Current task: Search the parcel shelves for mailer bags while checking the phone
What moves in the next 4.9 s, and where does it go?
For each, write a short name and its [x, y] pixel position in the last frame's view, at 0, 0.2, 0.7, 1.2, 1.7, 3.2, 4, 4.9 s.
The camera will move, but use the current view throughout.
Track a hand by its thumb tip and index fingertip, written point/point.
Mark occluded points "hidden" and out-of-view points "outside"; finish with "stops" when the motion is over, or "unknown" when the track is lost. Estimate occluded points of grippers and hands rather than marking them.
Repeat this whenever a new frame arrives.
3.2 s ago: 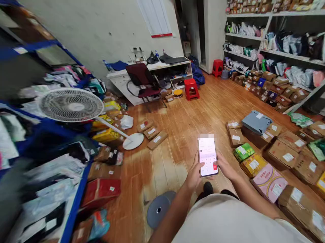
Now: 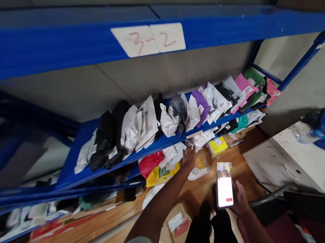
smartphone: [224, 187] [218, 168] [202, 156] [196, 149] [190, 154] [177, 157] [197, 156] [213, 158]
crumpled gray mailer bag: [189, 142] [189, 142] [186, 139] [178, 141] [169, 146] [164, 147] [167, 147] [181, 143]
white mailer bag with printed label: [168, 155] [168, 155] [168, 155] [163, 158] [157, 166] [151, 171] [153, 172] [162, 165]
left hand: [197, 158]/[196, 147] [193, 153]/[194, 144] [187, 146]/[187, 136] [175, 144]/[171, 137] [164, 149]/[164, 142] [159, 151]/[159, 144] [161, 151]/[160, 143] [186, 152]/[191, 149]
right hand: [234, 180]/[222, 182] [222, 163]/[213, 167] [207, 161]/[198, 159] [196, 149]/[192, 148] [190, 153]/[188, 151] [178, 163]/[176, 153] [202, 157]/[197, 152] [216, 162]/[214, 153]

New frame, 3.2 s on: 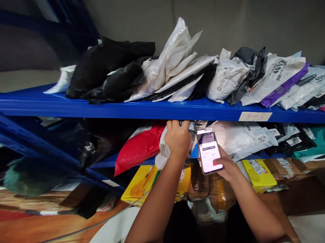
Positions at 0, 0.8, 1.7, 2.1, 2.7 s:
smartphone: [210, 151] [243, 166] [266, 189] [265, 185] [260, 163]
crumpled gray mailer bag: [193, 127] [198, 129] [219, 134] [195, 131] [203, 133]
white mailer bag with printed label: [163, 147] [165, 150] [189, 142] stops
left hand: [184, 130]/[189, 120] [187, 131]/[190, 120] [221, 154]/[232, 150] [205, 139]/[208, 133] [210, 148]/[209, 148]
right hand: [211, 161]/[208, 144] [262, 170]/[242, 161] [284, 201]/[265, 180] [278, 190]/[257, 182] [261, 168]/[259, 154]

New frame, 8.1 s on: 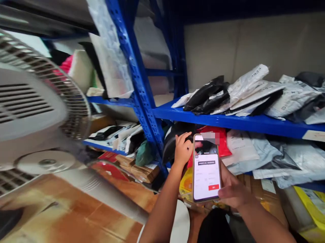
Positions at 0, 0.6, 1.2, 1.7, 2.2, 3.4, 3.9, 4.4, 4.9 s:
smartphone: [207, 168] [289, 191] outside outside [309, 208] outside [321, 231] [306, 210] [300, 207]
crumpled gray mailer bag: [281, 159] [281, 159] [264, 146] [260, 141] stops
large white bubble mailer: [302, 165] [302, 165] [302, 165] [302, 165] [303, 166] [292, 164] [289, 162] [291, 161] [293, 161]
pale blue mailer bag: [259, 155] [259, 155] [248, 142] [249, 153] stops
large black mailer bag: [175, 140] [204, 146] stops
left hand: [192, 142]/[193, 146] [266, 184]/[276, 182] [260, 143]/[264, 143] [267, 166]/[262, 165] [263, 162]/[257, 160] [257, 168]/[254, 163] [257, 169]/[255, 164] stops
right hand: [216, 197]/[203, 158] [299, 199]/[288, 176] outside outside [310, 186]/[307, 193] outside/[318, 201] outside/[312, 215] outside/[298, 194] [305, 219]/[300, 192]

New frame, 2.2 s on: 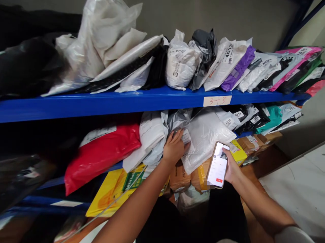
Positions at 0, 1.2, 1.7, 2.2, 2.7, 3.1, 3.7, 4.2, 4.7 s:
smartphone: [218, 165] [225, 178] [217, 184] [209, 175] [209, 171] [207, 171] [206, 172] [206, 173] [206, 178]
large white bubble mailer: [206, 138] [197, 140] [195, 139] [196, 137] [197, 137] [197, 135] [199, 136] stops
left hand: [188, 142]/[186, 141] [185, 149]/[183, 145] [185, 150]/[184, 146] [186, 150]/[185, 145] [185, 149]/[183, 147] [186, 150]/[183, 148] stops
right hand: [219, 148]/[219, 154] [225, 153]/[221, 159] [225, 183]/[216, 173] [213, 199]/[208, 161] [208, 181]/[211, 157] [205, 190]/[211, 158] [210, 188]/[211, 157] [206, 175]/[210, 161] [210, 166]/[207, 165]

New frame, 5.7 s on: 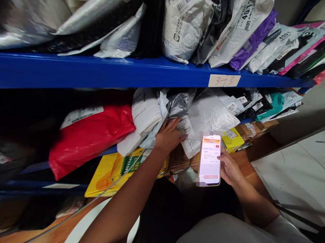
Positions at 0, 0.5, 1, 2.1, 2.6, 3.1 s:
smartphone: [210, 161] [209, 164] [208, 163] [213, 169] [213, 170] [211, 175]
crumpled gray mailer bag: [179, 104] [179, 104] [179, 104] [184, 111] [192, 116] [190, 120]
large white bubble mailer: [206, 121] [207, 122] [207, 122] [216, 129] stops
left hand: [186, 135]/[180, 135] [186, 135]/[181, 135] [186, 135]/[181, 135] [181, 121]/[180, 111] [182, 133]/[188, 126] [183, 148]/[189, 139]
right hand: [215, 159]/[214, 149] [212, 150]/[208, 150] [210, 152]/[206, 152] [215, 150]/[208, 154] [209, 152]/[206, 159] [206, 151]/[199, 159]

